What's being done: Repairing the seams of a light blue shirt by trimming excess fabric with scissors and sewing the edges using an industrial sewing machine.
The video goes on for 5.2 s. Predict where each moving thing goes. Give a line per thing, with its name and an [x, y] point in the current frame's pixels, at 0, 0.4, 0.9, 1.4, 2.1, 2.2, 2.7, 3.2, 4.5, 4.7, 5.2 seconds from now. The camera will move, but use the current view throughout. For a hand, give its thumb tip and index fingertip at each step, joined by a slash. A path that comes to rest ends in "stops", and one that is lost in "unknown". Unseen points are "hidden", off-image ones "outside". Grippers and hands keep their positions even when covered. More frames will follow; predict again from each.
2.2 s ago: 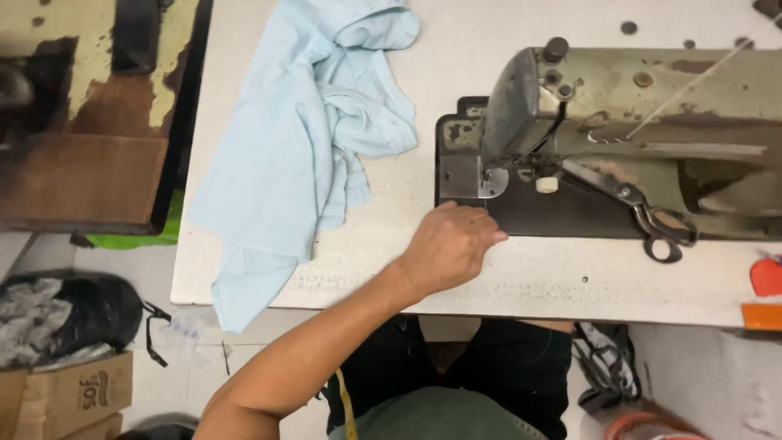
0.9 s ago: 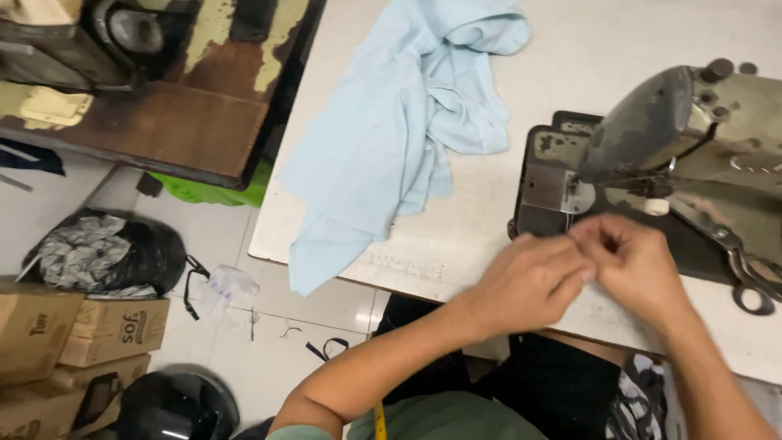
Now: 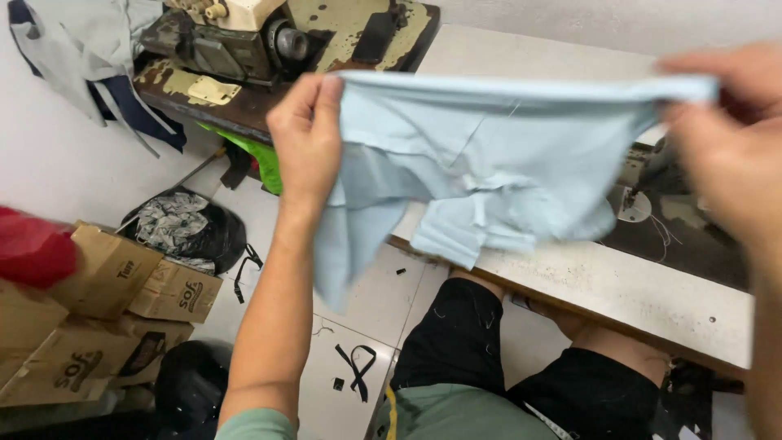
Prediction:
light blue shirt: [477, 165] [474, 165] [472, 164] [488, 165] [488, 174] [488, 175] [515, 136] [487, 49] [463, 140] [460, 143] [444, 155]

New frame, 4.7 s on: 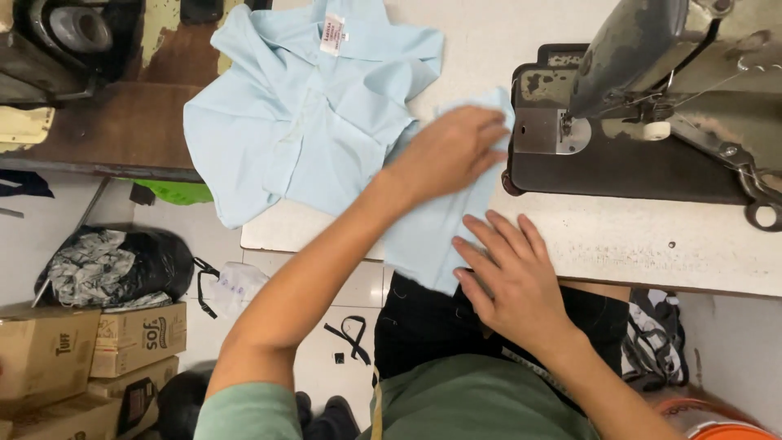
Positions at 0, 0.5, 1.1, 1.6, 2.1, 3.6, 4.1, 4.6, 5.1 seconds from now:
light blue shirt: [342, 128] [338, 137] [336, 145] [348, 154] [361, 162] [336, 180] stops
large metal scissors: [731, 155] [731, 155] [731, 155] [731, 155] [731, 155] [581, 326] [583, 321] [568, 312] [563, 303]
left hand: [503, 156]/[507, 131] [471, 107]/[465, 71] [497, 214]/[487, 142] [501, 203]/[482, 150] [533, 204]/[518, 143] [525, 218]/[509, 148] [523, 221]/[507, 149] [513, 238]/[504, 168] [521, 251]/[511, 167]
right hand: [454, 270]/[450, 243] [492, 274]/[486, 250] [504, 260]/[502, 263] [537, 256]/[540, 268] [534, 290]/[534, 269] [601, 384]/[598, 328] [610, 387]/[608, 334] [587, 377]/[592, 321] [587, 367]/[590, 312]

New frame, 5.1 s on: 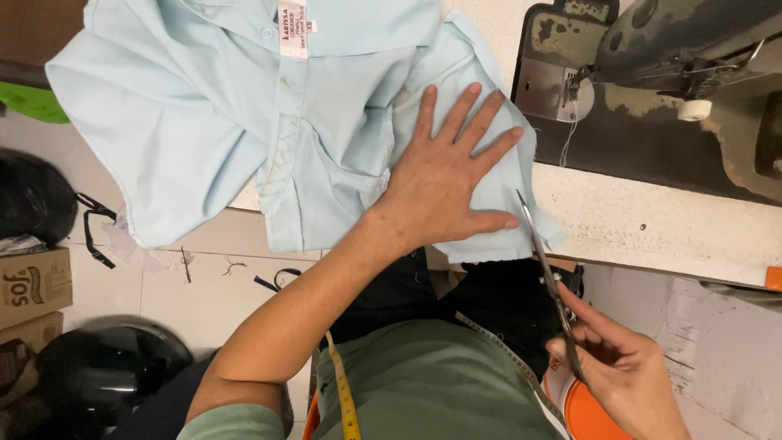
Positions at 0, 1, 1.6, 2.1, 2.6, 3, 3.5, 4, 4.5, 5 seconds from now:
light blue shirt: [299, 122] [302, 123] [299, 133] [302, 134] [299, 136] [292, 140] [288, 143] [292, 140] [292, 135] [293, 132]
large metal scissors: [551, 281] [549, 269] [547, 268] [544, 267] [538, 261] [531, 255] [525, 231] [515, 198] [517, 176] [529, 173]
left hand: [519, 225]/[523, 126] [526, 232]/[515, 130] [507, 179]/[497, 117] [511, 182]/[490, 120] [508, 217]/[495, 118] [503, 235]/[484, 146] [501, 245]/[477, 162] [499, 246]/[478, 171] [501, 248]/[479, 171] [498, 257]/[483, 171]
right hand: [561, 342]/[567, 288] [549, 332]/[561, 277] [548, 324]/[555, 269] [547, 323]/[553, 267] [541, 319]/[549, 265] [537, 312]/[543, 262] [530, 288]/[536, 235] [517, 256]/[525, 204] [520, 233]/[526, 180] [541, 228]/[536, 182]

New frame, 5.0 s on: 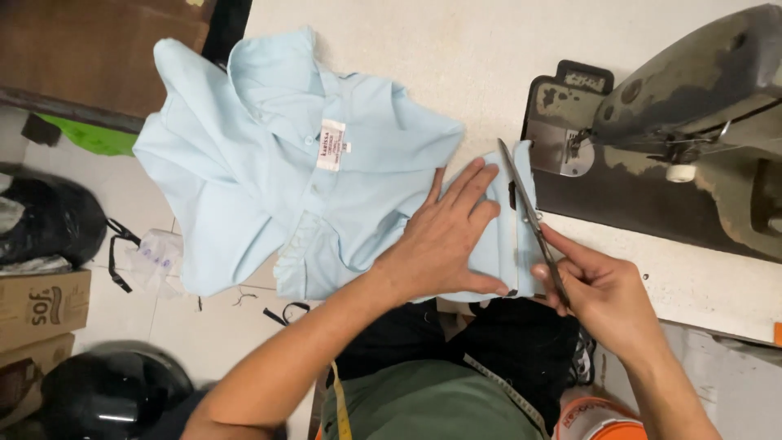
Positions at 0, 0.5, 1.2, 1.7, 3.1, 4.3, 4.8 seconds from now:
light blue shirt: [324, 177] [350, 163] [361, 174] [327, 166] [329, 140] [435, 102] [442, 96]
large metal scissors: [533, 220] [725, 246] [757, 257] stops
left hand: [505, 297]/[491, 217] [541, 221]/[543, 188] [627, 417]/[622, 386] [261, 142]/[270, 179] outside [419, 144]/[392, 154] [502, 170]/[513, 140]
right hand: [545, 271]/[540, 228] [697, 286]/[721, 258] [548, 255]/[540, 242] [512, 266]/[489, 249] [476, 48]/outside [413, 203]/[418, 183] [493, 236]/[491, 241]

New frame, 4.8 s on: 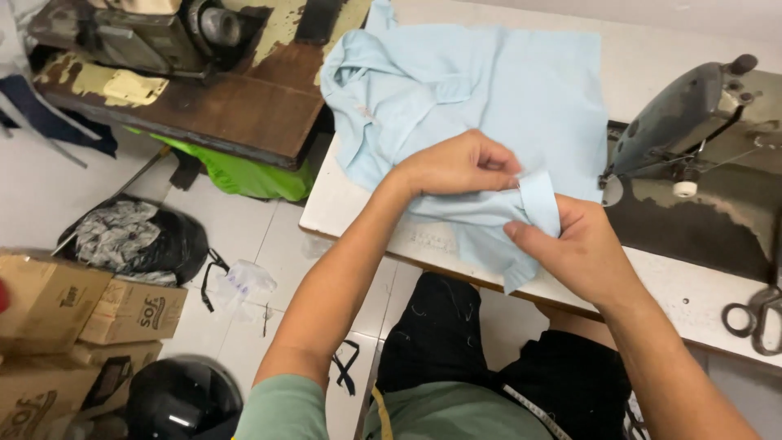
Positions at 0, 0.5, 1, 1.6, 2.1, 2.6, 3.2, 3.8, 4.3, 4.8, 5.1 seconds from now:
light blue shirt: [477, 128] [446, 83] [403, 158] [399, 180] [412, 178] [420, 180] [409, 181] [390, 186] [390, 186] [386, 185] [384, 190]
large metal scissors: [765, 299] [765, 299] [765, 299] [765, 299] [765, 299] [765, 299] [774, 278] [585, 332] [585, 329] [581, 319] [564, 298]
left hand: [518, 175]/[529, 160] [392, 72]/[395, 74] [495, 106]/[492, 104] [522, 189]/[518, 188] [560, 202]/[553, 164] [552, 232]/[557, 206] [552, 275]/[557, 213] [548, 278]/[554, 219] [545, 281]/[550, 219] [546, 275]/[542, 209] [540, 268]/[528, 200]
right hand: [514, 227]/[513, 233] [436, 102]/[435, 98] [521, 254]/[526, 227] [458, 272]/[469, 242] [501, 264]/[490, 269] [529, 297]/[529, 281] [751, 324]/[768, 295] [601, 409]/[602, 358] [609, 401]/[606, 356] [609, 390]/[602, 345] [581, 369]/[586, 323]

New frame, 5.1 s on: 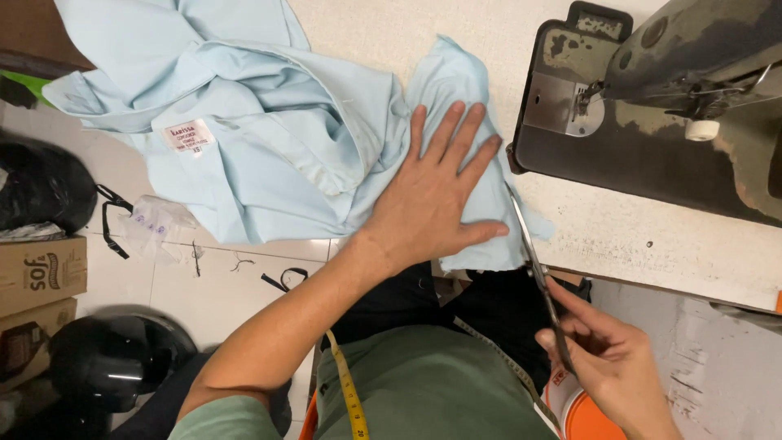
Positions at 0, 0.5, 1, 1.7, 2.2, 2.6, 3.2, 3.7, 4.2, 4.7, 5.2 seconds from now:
light blue shirt: [293, 134] [292, 137] [292, 139] [289, 143] [288, 142] [276, 143] [274, 142] [275, 141] [276, 143] [322, 125] [343, 138]
large metal scissors: [539, 274] [535, 267] [532, 256] [526, 230] [526, 232] [524, 236] [520, 221] [511, 202] [508, 185] [674, 238] outside
light blue fabric strip: hidden hidden hidden hidden hidden hidden hidden hidden [522, 193] [667, 246] outside
left hand: [510, 232]/[497, 138] [508, 244]/[492, 148] [510, 260]/[493, 150] [510, 265]/[491, 161] [491, 176]/[478, 142] [499, 212]/[474, 141] [498, 228]/[478, 155] [498, 236]/[482, 159] [496, 237]/[482, 159] [560, 159]/[545, 76] [416, 130]/[395, 152]
right hand: [546, 337]/[552, 280] [540, 329]/[548, 274] [540, 317]/[548, 265] [532, 285]/[539, 238] [532, 283]/[537, 235] [534, 294]/[540, 241] [530, 277]/[536, 230] [519, 255]/[525, 207] [517, 235]/[519, 191] [665, 276]/[682, 241] [599, 247]/[591, 208]

